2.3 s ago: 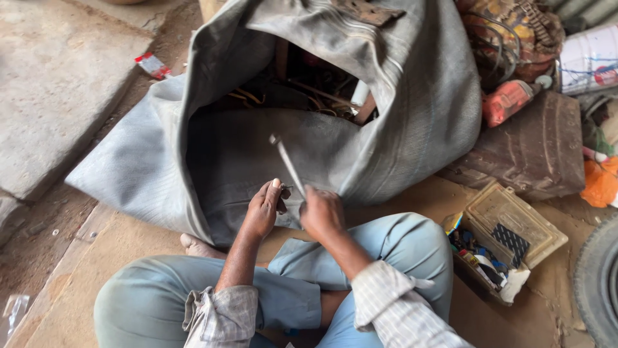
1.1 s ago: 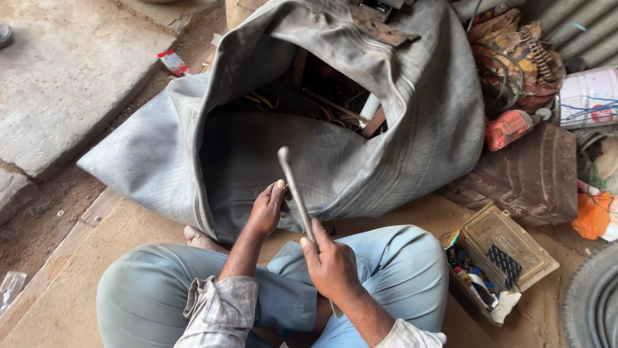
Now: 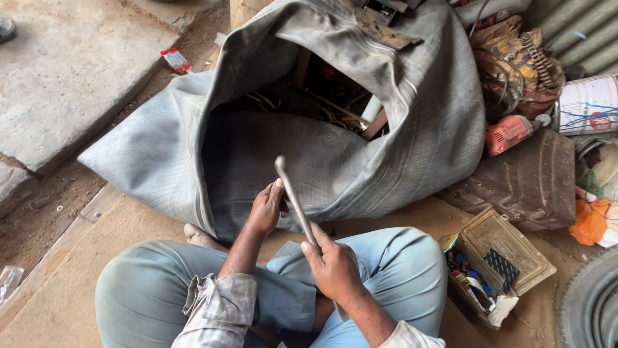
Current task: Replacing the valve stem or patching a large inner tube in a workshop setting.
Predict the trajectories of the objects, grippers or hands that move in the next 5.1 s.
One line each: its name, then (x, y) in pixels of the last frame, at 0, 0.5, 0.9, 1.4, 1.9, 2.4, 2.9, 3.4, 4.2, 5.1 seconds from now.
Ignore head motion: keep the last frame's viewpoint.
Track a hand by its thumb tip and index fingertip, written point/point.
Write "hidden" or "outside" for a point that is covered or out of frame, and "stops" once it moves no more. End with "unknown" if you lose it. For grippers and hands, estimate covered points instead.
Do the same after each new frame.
long metal tire lever: (311, 238) (311, 233) (313, 230) (311, 234) (313, 231) (312, 232) (311, 233) (311, 242) (304, 249) (304, 249)
left hand: (280, 181)/(290, 194) (282, 181)/(290, 193) (281, 180)/(289, 193) (279, 181)/(288, 194) (278, 180)/(287, 194) (281, 181)/(291, 194) (280, 181)/(290, 196) (281, 183)/(290, 196) (285, 184)/(293, 193) (295, 182)/(297, 186)
right hand: (306, 244)/(311, 220) (307, 242)/(311, 219) (306, 241)/(311, 218) (306, 245)/(312, 221) (307, 241)/(313, 217) (307, 242)/(313, 220) (307, 243)/(314, 221) (307, 245)/(312, 224) (292, 197)/(298, 186) (290, 192)/(296, 194)

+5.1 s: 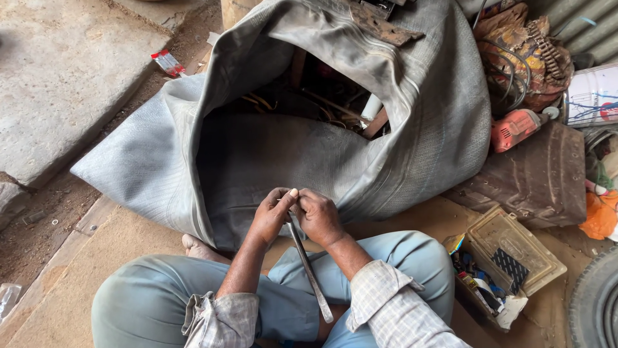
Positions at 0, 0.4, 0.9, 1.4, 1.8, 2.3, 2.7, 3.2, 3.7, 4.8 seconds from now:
small metal valve stem: hidden hidden hidden (294, 201) (295, 201) (285, 204) (287, 214) (286, 207) stops
small metal valve key: hidden hidden hidden (308, 203) (308, 204) (325, 186) (323, 181) (313, 186) (301, 196) (297, 198)
left hand: (293, 190)/(296, 192) (294, 191)/(297, 193) (295, 192)/(294, 191) (298, 197)/(289, 187) (299, 198)/(285, 185) (274, 182)/(291, 189) (287, 212)/(291, 201) (296, 205)/(292, 201) stops
right hand: (288, 201)/(294, 202) (290, 202)/(295, 205) (295, 204)/(297, 198) (299, 219)/(283, 193) (293, 217)/(291, 201) (323, 177)/(326, 178) (322, 183)/(318, 171) (317, 187)/(314, 174) (305, 198)/(305, 191) (302, 197)/(301, 192)

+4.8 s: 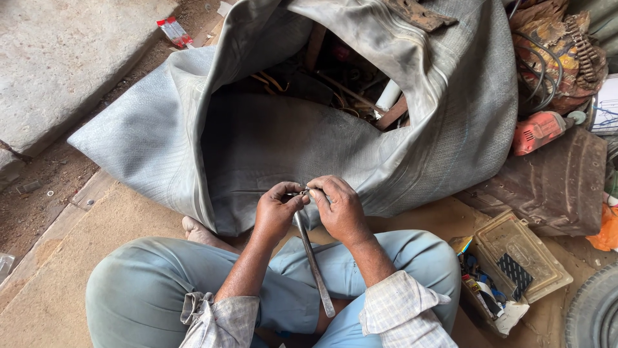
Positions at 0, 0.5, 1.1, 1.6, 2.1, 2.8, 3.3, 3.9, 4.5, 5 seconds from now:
small metal valve key: (307, 190) (306, 190) (308, 191) (310, 196) (315, 200) (324, 190) (312, 196) (302, 197) (311, 201) hidden
right hand: (312, 190)/(311, 185) (312, 190)/(310, 185) (309, 193)/(309, 192) (312, 197)/(315, 196) (313, 203)/(315, 198) (318, 185)/(320, 179) (310, 196)/(313, 189) (312, 201)/(304, 196) (318, 202)/(320, 203) (317, 195)/(321, 189)

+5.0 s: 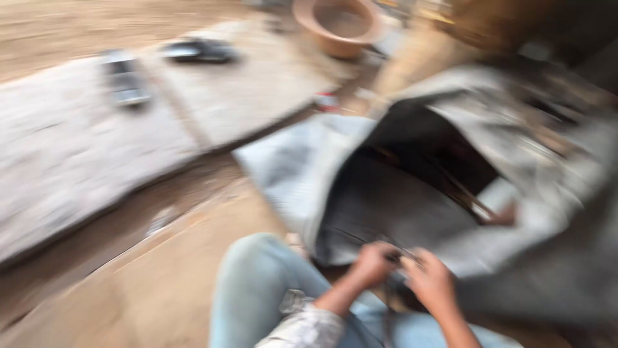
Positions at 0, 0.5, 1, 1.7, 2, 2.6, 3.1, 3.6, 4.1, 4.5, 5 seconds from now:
small metal valve stem: (393, 256) (385, 254) (368, 236) hidden hidden (379, 245) (386, 254) (394, 264) (389, 264) (390, 266) (389, 271)
left hand: (401, 265)/(401, 254) (397, 261)/(392, 256) (369, 215)/(375, 229) (369, 229)/(362, 228) (364, 234)/(358, 229) (387, 239)/(384, 244) (369, 274)/(345, 272) (394, 254)/(401, 269) (398, 255)/(402, 269) (399, 252)/(404, 269) (405, 260)/(399, 273)
right hand: (409, 261)/(412, 258) (450, 262)/(451, 259) (440, 255)/(438, 248) (446, 259)/(440, 255) (446, 259)/(440, 256) (415, 261)/(413, 255) (426, 259)/(420, 258) (418, 266)/(418, 263) (411, 262)/(412, 260) (434, 275)/(437, 256) outside

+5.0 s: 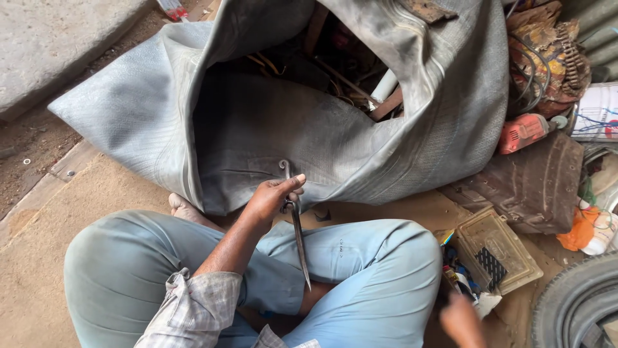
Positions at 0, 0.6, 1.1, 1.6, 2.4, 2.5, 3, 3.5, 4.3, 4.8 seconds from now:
small metal valve stem: (291, 194) (291, 196) (292, 182) (294, 179) (297, 176) (296, 177) (296, 176) (297, 176) (299, 179) (301, 180)
small metal valve key: hidden hidden (409, 194) (311, 177) (311, 173) (311, 173) (307, 175) (308, 175) hidden hidden
left hand: (301, 178)/(302, 192) (296, 183)/(300, 189) (300, 183)/(300, 174) (300, 181)/(305, 170) (299, 178)/(302, 171) (299, 178)/(302, 171) (299, 178)/(302, 171) (298, 178)/(302, 171) (309, 175)/(297, 179) (308, 179)/(298, 182)
right hand: (446, 301)/(448, 297) (432, 311)/(435, 308) (427, 196)/(424, 188) (317, 181)/(313, 172) (311, 172)/(310, 168) (311, 172)/(309, 169) (302, 174)/(304, 168) (302, 177)/(302, 169) (303, 178)/(301, 171) (301, 178)/(308, 177)

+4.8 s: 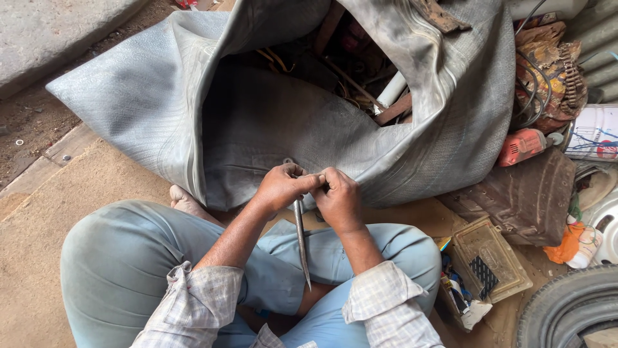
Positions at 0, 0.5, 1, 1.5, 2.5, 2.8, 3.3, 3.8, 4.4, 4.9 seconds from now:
small metal valve stem: (311, 181) (309, 179) (313, 181) (312, 181) (308, 179) (309, 181) (310, 187) (308, 194) stops
small metal valve key: hidden hidden (326, 186) (327, 186) (323, 184) (321, 183) (320, 190) (316, 194) stops
left hand: (320, 180)/(307, 183) (317, 177)/(304, 179) (319, 181)/(307, 184) (319, 181)/(306, 184) (309, 183)/(315, 177) (315, 185)/(316, 178) (316, 191)/(316, 183) (312, 194)/(313, 187) stops
right hand: (312, 179)/(320, 178) (310, 185)/(321, 173) (312, 188)/(311, 171) (312, 190)/(309, 166) (323, 191)/(318, 175) (324, 189)/(319, 174) (336, 193)/(327, 181) (317, 199)/(327, 198) (327, 204)/(324, 185) (329, 202)/(332, 197)

